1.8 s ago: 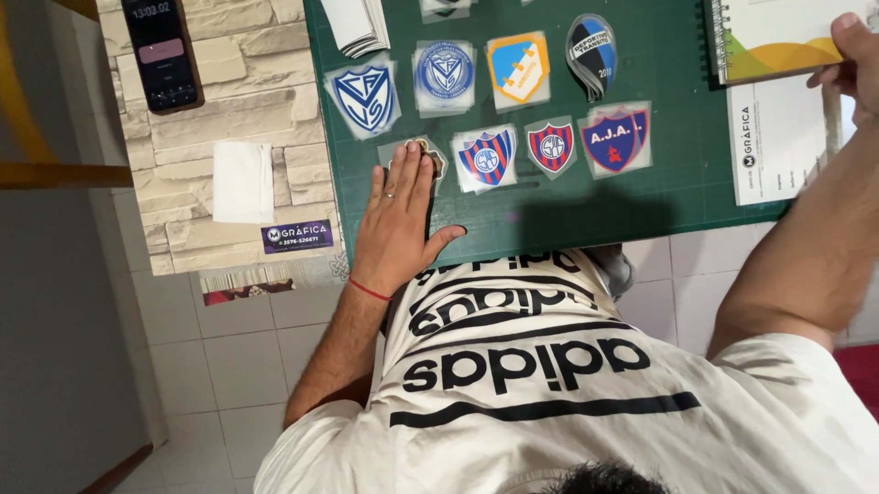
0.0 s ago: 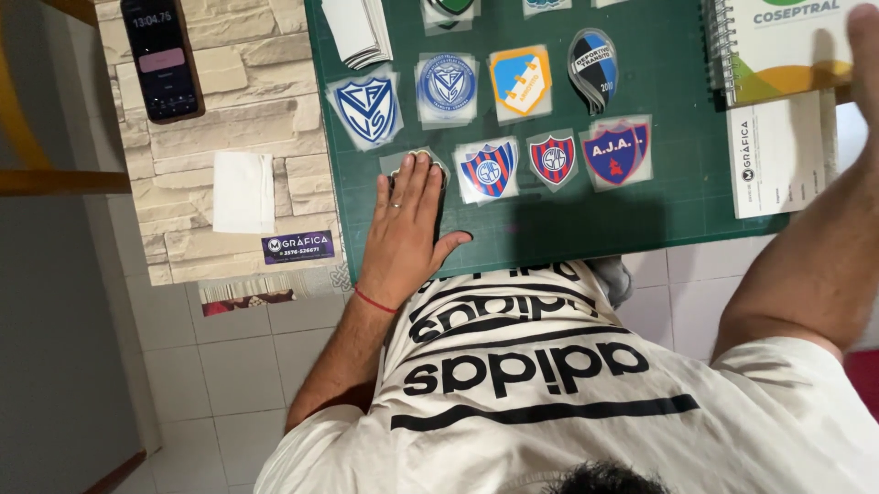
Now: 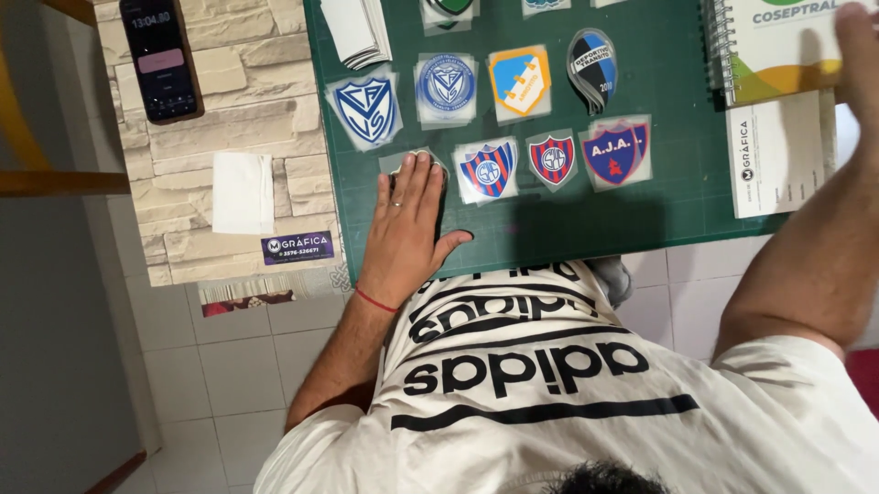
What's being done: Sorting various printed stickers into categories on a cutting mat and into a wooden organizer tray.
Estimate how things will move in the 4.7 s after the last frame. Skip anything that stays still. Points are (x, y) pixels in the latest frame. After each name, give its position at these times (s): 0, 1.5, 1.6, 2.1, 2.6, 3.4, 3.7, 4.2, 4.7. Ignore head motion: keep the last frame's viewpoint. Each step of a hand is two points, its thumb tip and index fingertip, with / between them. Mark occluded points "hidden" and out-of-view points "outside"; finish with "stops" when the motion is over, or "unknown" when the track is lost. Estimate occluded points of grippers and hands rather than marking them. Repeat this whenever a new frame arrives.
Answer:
blue and black Deportivo Transito sticker stack: (592, 67) (532, 134) (528, 142) (518, 166) (527, 173) (525, 182) stops
left hand: (471, 237)/(437, 168) (526, 187)/(534, 163) (520, 182)/(522, 160) (505, 185)/(504, 167) (511, 191)/(510, 168) (516, 199)/(507, 179) stops
right hand: (851, 0)/(850, 19) (561, 171)/(564, 172) (534, 186)/(541, 189) (539, 181)/(562, 146) (534, 198)/(553, 184) (534, 202)/(552, 190) (535, 204)/(552, 192) (536, 202)/(554, 191) (531, 198)/(545, 183)

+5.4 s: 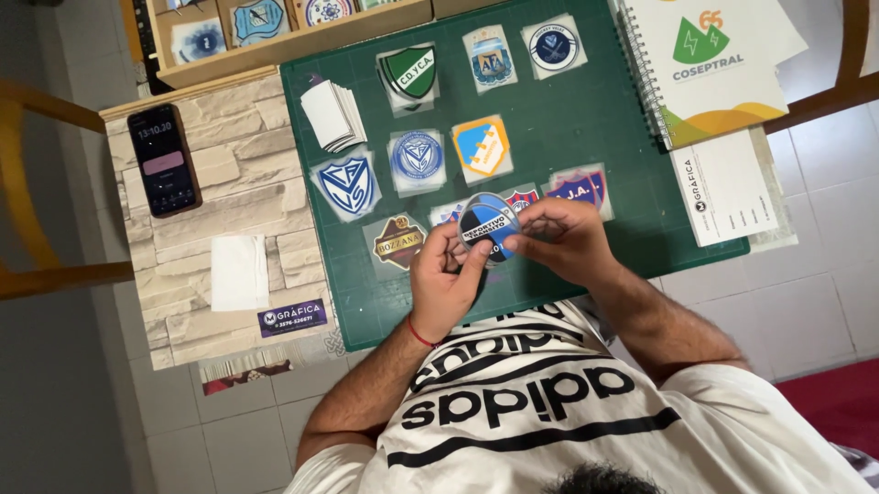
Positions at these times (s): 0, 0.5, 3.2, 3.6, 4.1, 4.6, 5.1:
left hand: (481, 244)/(472, 226) (476, 243)/(468, 224) (483, 230)/(484, 226) (490, 234)/(489, 232) (486, 241)/(479, 232) (520, 272)/(517, 254) (522, 272)/(519, 257)
right hand: (504, 242)/(514, 223) (512, 231)/(514, 211) outside (549, 154)/(533, 91) (577, 232)/(565, 175) (573, 234)/(575, 167) (572, 232)/(578, 181)

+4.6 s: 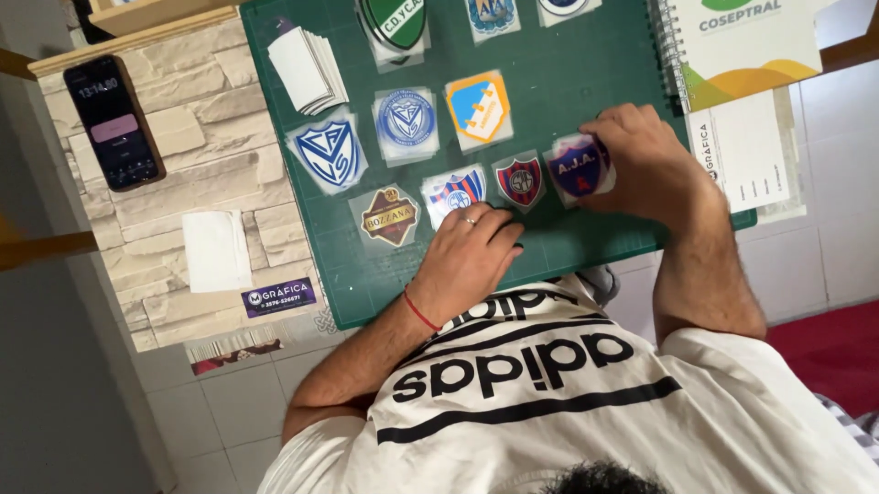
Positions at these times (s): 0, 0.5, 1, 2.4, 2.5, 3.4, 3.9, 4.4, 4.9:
purple A.J.A. sticker stack: (580, 169) (578, 172) (580, 170) (492, 196) (489, 191) (503, 193) (496, 192) (498, 202) (477, 194)
left hand: (521, 249)/(518, 229) (524, 250)/(521, 232) (527, 250)/(525, 231) (485, 203)/(483, 188) (483, 201)/(482, 189) (475, 212)/(462, 191) (445, 208)/(429, 194) (476, 215)/(467, 197) (441, 203)/(435, 193)
right hand: (577, 203)/(583, 128) (576, 201)/(586, 145) (587, 204)/(597, 125) (503, 218)/(531, 127) (517, 184)/(505, 173) (508, 199)/(521, 179) (518, 191)/(528, 180) (499, 212)/(515, 205) (529, 181)/(523, 187)

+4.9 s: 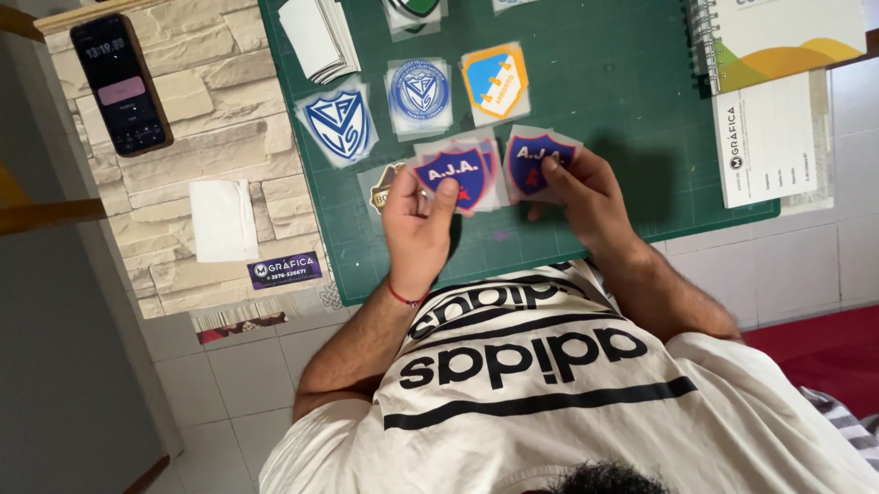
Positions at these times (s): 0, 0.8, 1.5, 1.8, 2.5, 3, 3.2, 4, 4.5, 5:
purple A.J.A. sticker stack: (488, 170) (500, 198) (440, 168) (447, 168) (498, 165) (552, 151) (545, 137) stops
small red and blue shield sticker: (534, 156) (534, 156) (534, 161) (545, 159) (483, 190) (545, 166) (532, 164) stops
red and blue striped shield sticker stack: (462, 161) (462, 161) (462, 161) (462, 161) (462, 161) (462, 161) (462, 161) (482, 173) (480, 176) (483, 189)
left hand: (450, 178)/(444, 168) (497, 205)/(490, 186) (443, 186)/(423, 169) (453, 189)/(429, 164) (481, 197)/(472, 168) (485, 213)/(465, 146) (488, 206)/(466, 139) (486, 208)/(463, 135) (483, 210)/(462, 139) (497, 216)/(448, 139)
right hand: (542, 160)/(535, 166) (518, 209)/(499, 181) (542, 199)/(540, 134) (543, 184)/(544, 146) (510, 199)/(542, 119) (556, 162)/(572, 110) (555, 161)/(579, 98) (505, 201)/(506, 148) (502, 208)/(508, 148) (501, 198)/(507, 147)

